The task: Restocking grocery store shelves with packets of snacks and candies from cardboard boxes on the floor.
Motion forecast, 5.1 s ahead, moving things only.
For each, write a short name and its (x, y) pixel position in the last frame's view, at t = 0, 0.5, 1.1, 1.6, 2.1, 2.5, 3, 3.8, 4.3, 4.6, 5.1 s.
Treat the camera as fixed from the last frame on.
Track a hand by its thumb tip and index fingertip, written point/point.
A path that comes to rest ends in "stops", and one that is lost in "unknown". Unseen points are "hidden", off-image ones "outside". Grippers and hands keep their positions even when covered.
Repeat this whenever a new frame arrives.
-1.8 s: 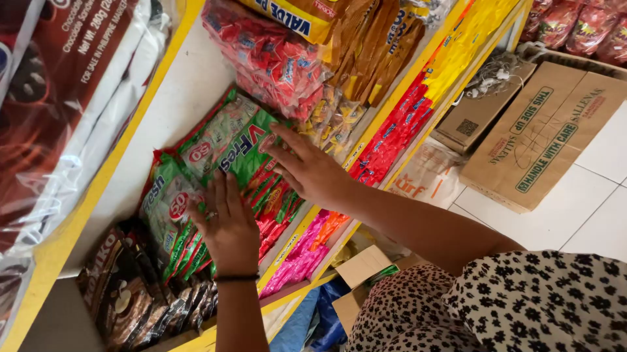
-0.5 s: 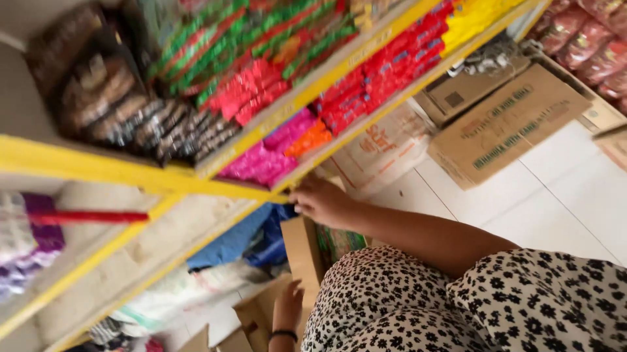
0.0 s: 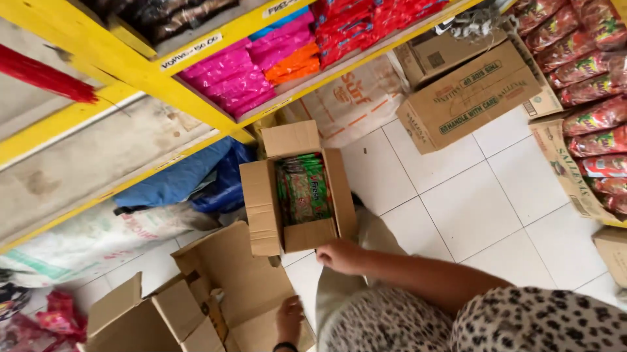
green VFresh gum packets: hidden hidden (308, 219) (310, 220) (307, 223) (317, 229) (316, 230) (311, 245) (315, 242) (310, 249) (306, 236)
left hand: (299, 303)/(299, 297) (317, 269)/(317, 264) (318, 233)/(310, 225) (310, 225)/(301, 216) (329, 258)/(322, 250) (317, 237)/(313, 228) (311, 238)/(307, 239) (311, 256)/(307, 254) (311, 266)/(309, 258) (304, 265)/(305, 252) (304, 261)/(301, 246)
right hand: (319, 261)/(320, 260) (318, 249)/(319, 249) (319, 216)/(315, 206) (329, 226)/(318, 221) (320, 225)/(317, 221) (321, 229)/(315, 227) (295, 195)/(288, 179) (320, 218)/(312, 214) (336, 232)/(335, 220) (335, 256)/(337, 248) (322, 278)/(328, 268)

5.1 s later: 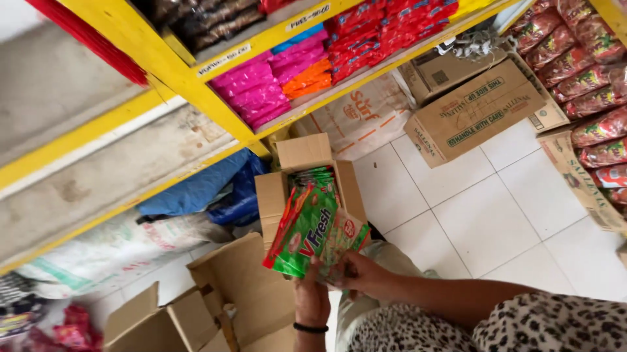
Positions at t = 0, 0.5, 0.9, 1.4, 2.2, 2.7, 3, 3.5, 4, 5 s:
green VFresh gum packets: (315, 235) (324, 232) (357, 205) (374, 109) outside outside outside outside outside hidden
left hand: (315, 260)/(310, 244) (294, 250)/(308, 226) (343, 218)/(338, 201) (360, 135)/(346, 100) outside outside outside outside outside (325, 144)/(323, 142)
right hand: (337, 282)/(343, 270) (384, 227)/(378, 201) (401, 204)/(401, 185) (424, 130)/(428, 89) outside outside outside outside outside (334, 130)/(333, 117)

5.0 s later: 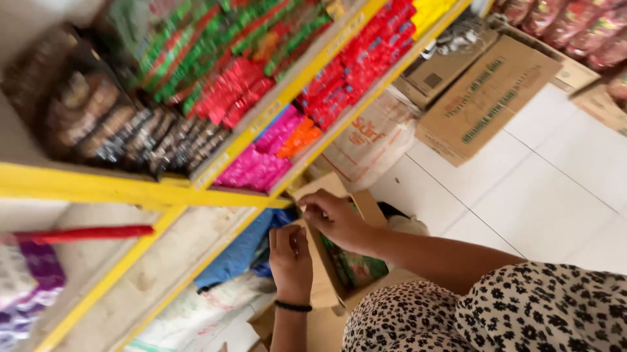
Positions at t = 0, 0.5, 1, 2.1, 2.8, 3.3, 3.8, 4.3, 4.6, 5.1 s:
green VFresh gum packets: hidden hidden (348, 262) (363, 261) (355, 283) (359, 285) (342, 307) (354, 304) (350, 320) (349, 323)
left hand: (302, 230)/(299, 229) (353, 296)/(352, 298) (371, 297)/(370, 300) (375, 278)/(373, 277) (352, 288)/(349, 285) (356, 291)/(350, 288) (343, 323)/(339, 315) (339, 325)/(336, 309) (331, 339)/(332, 319) outside/(324, 334)
right hand: (306, 215)/(302, 203) (352, 277)/(354, 274) (370, 279)/(371, 279) (367, 258)/(366, 275) (364, 255)/(367, 244) (362, 262)/(363, 261) (369, 250)/(361, 243) (334, 287)/(322, 286) (324, 308)/(308, 306) (377, 290)/(368, 279)

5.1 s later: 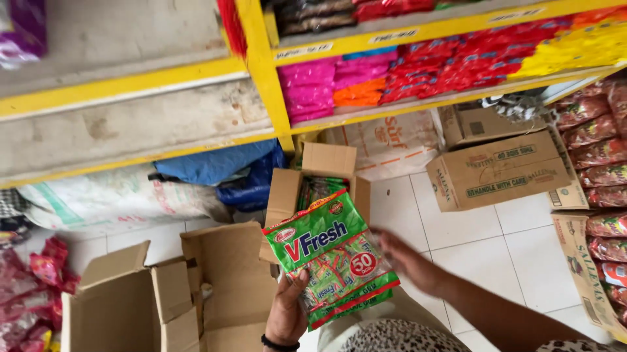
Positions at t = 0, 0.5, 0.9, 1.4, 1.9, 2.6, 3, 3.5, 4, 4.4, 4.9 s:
green VFresh gum packets: (330, 258) (355, 232) (379, 221) (397, 196) (417, 113) (427, 4) outside outside outside outside outside
left hand: (304, 273)/(307, 252) (344, 263)/(340, 237) (370, 257)/(363, 223) (391, 219)/(385, 186) (425, 169)/(417, 109) (449, 56)/outside outside outside outside outside (317, 204)/(310, 206)
right hand: (387, 240)/(373, 230) (409, 247)/(402, 214) (452, 233)/(429, 200) (460, 219)/(454, 183) (504, 142)/(510, 99) (520, 58)/(542, 6) outside outside outside outside (374, 186)/(370, 183)

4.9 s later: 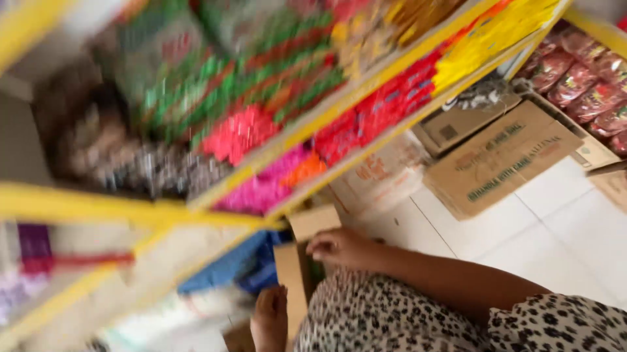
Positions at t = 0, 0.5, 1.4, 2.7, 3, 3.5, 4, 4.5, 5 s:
green VFresh gum packets: hidden hidden (339, 291) (332, 291) (337, 289) (343, 276) (333, 293) (337, 312) (330, 343)
left hand: (285, 289)/(280, 294) outside (338, 302)/(333, 300) (346, 303)/(344, 300) (353, 304)/(353, 302) (357, 300)/(358, 301) (331, 307)/(338, 296) (344, 335)/(349, 318) outside/(338, 341)
right hand: (315, 259)/(312, 256) (357, 338)/(354, 336) (347, 293)/(347, 290) (329, 280)/(322, 276) (332, 274)/(320, 262) (340, 279)/(335, 271) (346, 306)/(333, 305) (341, 335)/(330, 337) (346, 342)/(324, 336)

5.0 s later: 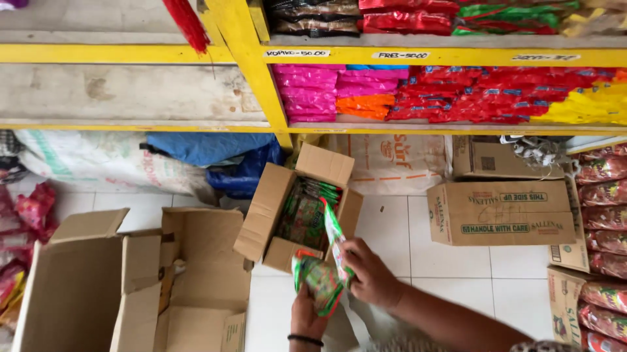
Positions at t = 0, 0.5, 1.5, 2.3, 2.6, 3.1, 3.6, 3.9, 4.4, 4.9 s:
green VFresh gum packets: (323, 266) (325, 268) (295, 291) (398, 210) (470, 144) (559, 89) outside outside outside outside
left hand: (303, 281)/(316, 269) (296, 287)/(311, 272) (247, 287)/(263, 268) (345, 246)/(351, 197) (389, 175)/(402, 113) (447, 129)/(468, 57) outside outside outside outside
right hand: (355, 276)/(340, 255) (323, 306)/(307, 296) (345, 335)/(336, 252) (481, 273)/(477, 201) (513, 235)/(540, 152) (593, 194)/(618, 119) outside outside outside (610, 44)/outside

